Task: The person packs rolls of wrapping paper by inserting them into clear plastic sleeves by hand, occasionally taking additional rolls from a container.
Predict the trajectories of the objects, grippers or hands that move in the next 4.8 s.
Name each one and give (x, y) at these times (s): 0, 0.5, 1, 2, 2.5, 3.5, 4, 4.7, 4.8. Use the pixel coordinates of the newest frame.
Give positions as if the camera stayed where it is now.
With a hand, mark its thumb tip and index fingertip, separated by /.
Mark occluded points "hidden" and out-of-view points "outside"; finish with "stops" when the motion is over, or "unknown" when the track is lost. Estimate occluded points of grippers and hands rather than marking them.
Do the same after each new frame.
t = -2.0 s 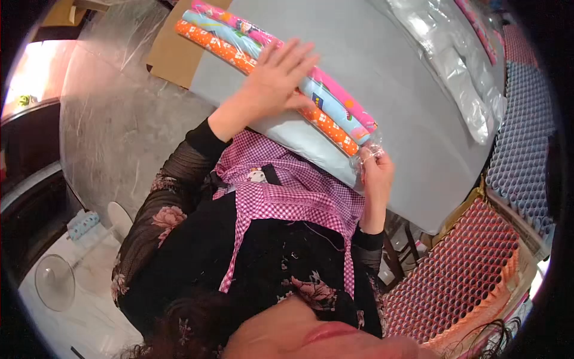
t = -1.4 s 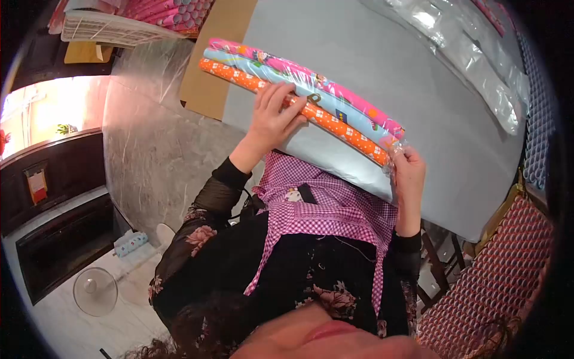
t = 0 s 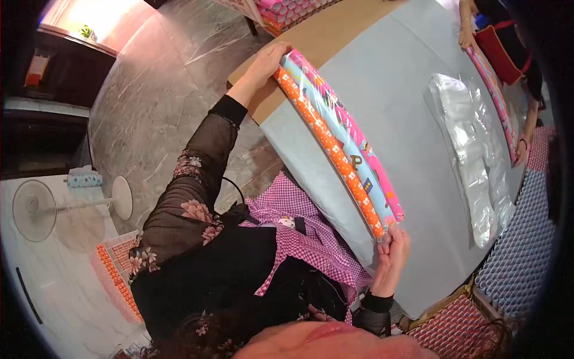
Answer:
three wrapping paper rolls in a clear sleeve: (343, 135) (347, 143) (351, 150) (357, 155) (352, 151) (348, 151) (348, 153) (345, 145) (341, 140)
left hand: (284, 46)/(293, 47) (289, 55)/(296, 52) (297, 60)/(299, 48) (370, 177)/(387, 157) (365, 188)/(381, 162) (366, 190)/(386, 165) stops
right hand: (394, 222)/(393, 232) (395, 222)/(392, 228) (395, 223)/(391, 227) (403, 222)/(400, 218) (397, 222)/(395, 229) (386, 235)/(385, 233) (385, 232)/(384, 230) (389, 231)/(386, 235) (391, 237)/(387, 239)

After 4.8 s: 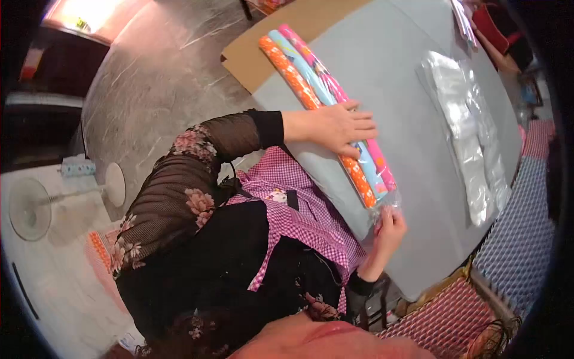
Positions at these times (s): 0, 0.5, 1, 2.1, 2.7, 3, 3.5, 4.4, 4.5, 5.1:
three wrapping paper rolls in a clear sleeve: (332, 108) (332, 104) (331, 105) (337, 108) (339, 111) (348, 116) (348, 120) (353, 116) (353, 117) (352, 136)
left hand: (358, 155)/(375, 133) (357, 156)/(375, 132) (356, 157)/(373, 135) (370, 168)/(385, 143) (346, 135)/(356, 115) (310, 69)/(308, 49) (330, 95)/(327, 73) (348, 111)/(348, 80) (348, 110)/(349, 80) (351, 120)/(355, 86)
right hand: (386, 208)/(382, 211) (374, 217)/(381, 208) (371, 204)/(369, 207) (370, 207)/(399, 180) (381, 214)/(400, 194) (374, 233)/(374, 237) (348, 231)/(349, 234) (342, 216)/(338, 220) (342, 215)/(338, 219) (342, 215)/(334, 216)

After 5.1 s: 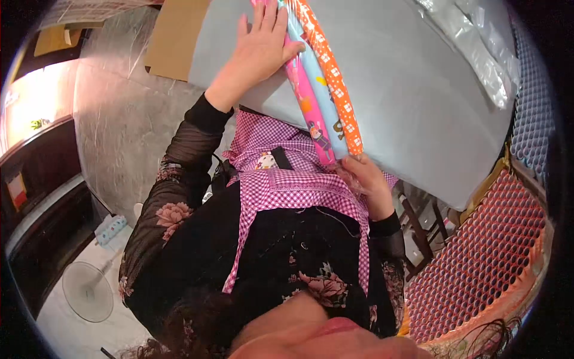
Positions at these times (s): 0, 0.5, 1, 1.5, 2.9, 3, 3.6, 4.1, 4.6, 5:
three wrapping paper rolls in a clear sleeve: (310, 65) (311, 56) (306, 35) (311, 39) (302, 13) (288, 17) (290, 17) (296, 17) (310, 21) (312, 18)
left hand: (299, 48)/(281, 11) (328, 72)/(326, 29) (342, 71)/(328, 21) (325, 55)/(319, 12) (315, 68)/(307, 38) (311, 61)/(306, 38) (325, 66)/(304, 20) (332, 77)/(314, 29) (357, 89)/(366, 46) (363, 105)/(378, 71)
right hand: (345, 155)/(336, 159) (337, 165)/(331, 170) (333, 161)/(323, 167) (329, 155)/(318, 161) (345, 144)/(347, 140) (345, 143)/(348, 142) (355, 137)/(359, 136) (342, 142)/(355, 124) (341, 131)/(358, 121) (343, 130)/(359, 123)

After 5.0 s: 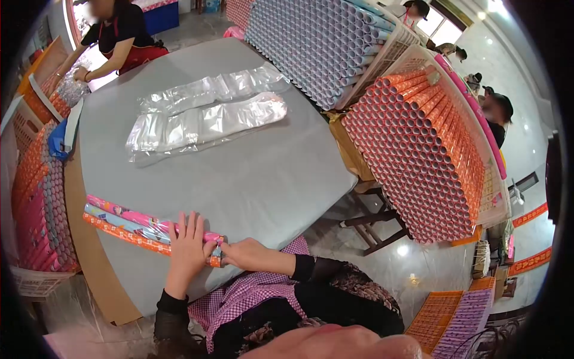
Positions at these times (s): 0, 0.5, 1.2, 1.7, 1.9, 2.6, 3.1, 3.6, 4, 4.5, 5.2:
three wrapping paper rolls in a clear sleeve: (151, 232) (152, 232) (150, 232) (138, 233) (137, 230) (144, 233) (140, 231) (139, 232) (142, 230) (149, 226) (153, 226)
left hand: (214, 242)/(199, 219) (219, 243)/(213, 223) (217, 228)/(208, 210) (211, 211)/(201, 195) (210, 211)/(200, 195) (210, 210)/(200, 196) (210, 210)/(202, 196) (215, 213)/(206, 196) (219, 216)/(210, 196) (224, 211)/(216, 191) (220, 208)/(214, 185)
right hand: (225, 262)/(228, 249) (225, 264)/(228, 250) (247, 242)/(251, 237) (215, 230)/(204, 214) (218, 225)/(209, 207) (223, 224)/(215, 205) (223, 223)/(214, 204) (223, 224)/(218, 202) (230, 221)/(229, 200) (242, 212)/(245, 191) (218, 214)/(218, 188)

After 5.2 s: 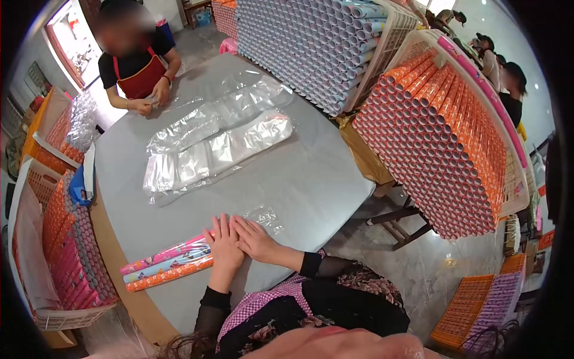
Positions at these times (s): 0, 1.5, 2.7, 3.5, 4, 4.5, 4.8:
three wrapping paper rolls in a clear sleeve: (181, 263) (199, 253) (204, 251) (202, 253) (205, 254) (212, 253) (214, 253)
left hand: (240, 237)/(231, 216) (181, 247)/(164, 242) (149, 277)/(148, 281) (132, 280)/(137, 268) (139, 282)/(143, 268) (154, 290)/(145, 281) (160, 288)/(151, 278)
right hand: (238, 244)/(235, 220) (264, 225)/(256, 206) (259, 215)/(252, 197) (254, 186)/(247, 179) (253, 189)/(246, 183) (265, 187)/(257, 176) (259, 195)/(253, 188)

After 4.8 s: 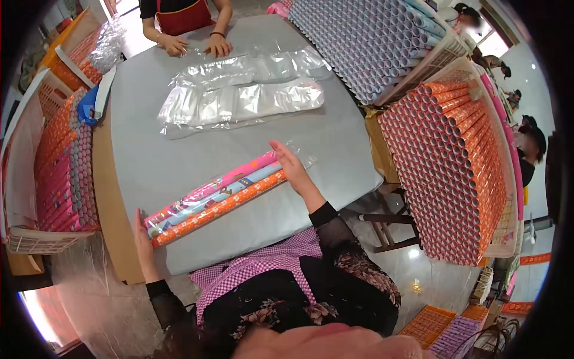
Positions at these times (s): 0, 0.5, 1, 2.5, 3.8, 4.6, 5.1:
three wrapping paper rolls in a clear sleeve: (215, 198) (210, 198) (198, 226) (194, 200) (172, 218) (123, 184) (119, 165)
left hand: (146, 223)/(140, 211) (157, 229)/(141, 215) (198, 253)/(168, 236) (185, 241)/(154, 217) (172, 253)/(141, 239) (136, 197)/(111, 201) (133, 170)/(107, 178)
right hand: (279, 152)/(273, 144) (261, 158)/(259, 143) (248, 158)/(243, 147) (247, 154)/(245, 139) (295, 196)/(300, 180) (295, 196)/(296, 178) unknown

